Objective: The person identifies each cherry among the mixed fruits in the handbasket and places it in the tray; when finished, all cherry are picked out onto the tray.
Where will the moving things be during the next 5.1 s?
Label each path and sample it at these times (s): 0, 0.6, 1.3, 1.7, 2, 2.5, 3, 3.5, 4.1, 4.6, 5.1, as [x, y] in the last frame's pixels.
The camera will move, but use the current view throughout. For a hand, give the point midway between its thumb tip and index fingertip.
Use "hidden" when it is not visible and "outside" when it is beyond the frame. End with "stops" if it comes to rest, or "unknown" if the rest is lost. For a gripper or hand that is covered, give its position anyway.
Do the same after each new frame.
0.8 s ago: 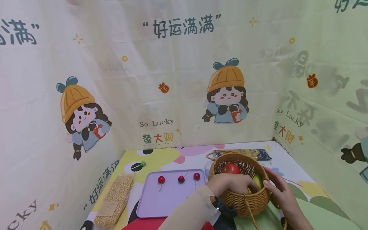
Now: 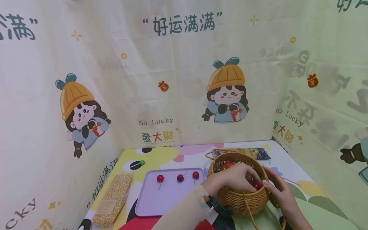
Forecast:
red cherry: [256, 187] [248, 174] [227, 174] [214, 173] [201, 175] [186, 183] [181, 190] [180, 197] stops
left hand: [261, 191] [252, 178] [230, 175] [217, 176] [204, 177] [190, 186] [184, 194] [183, 201] [181, 194] [201, 179] [235, 175]

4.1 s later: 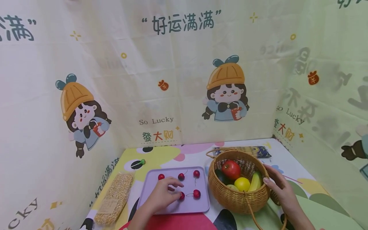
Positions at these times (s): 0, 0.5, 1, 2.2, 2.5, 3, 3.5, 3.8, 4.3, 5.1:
red cherry: hidden hidden hidden hidden hidden hidden hidden hidden [250, 179] [221, 176]
left hand: [182, 193] [201, 178] [235, 174] [261, 193] [263, 193] [262, 193] [261, 197] [263, 190] [253, 183] [223, 179]

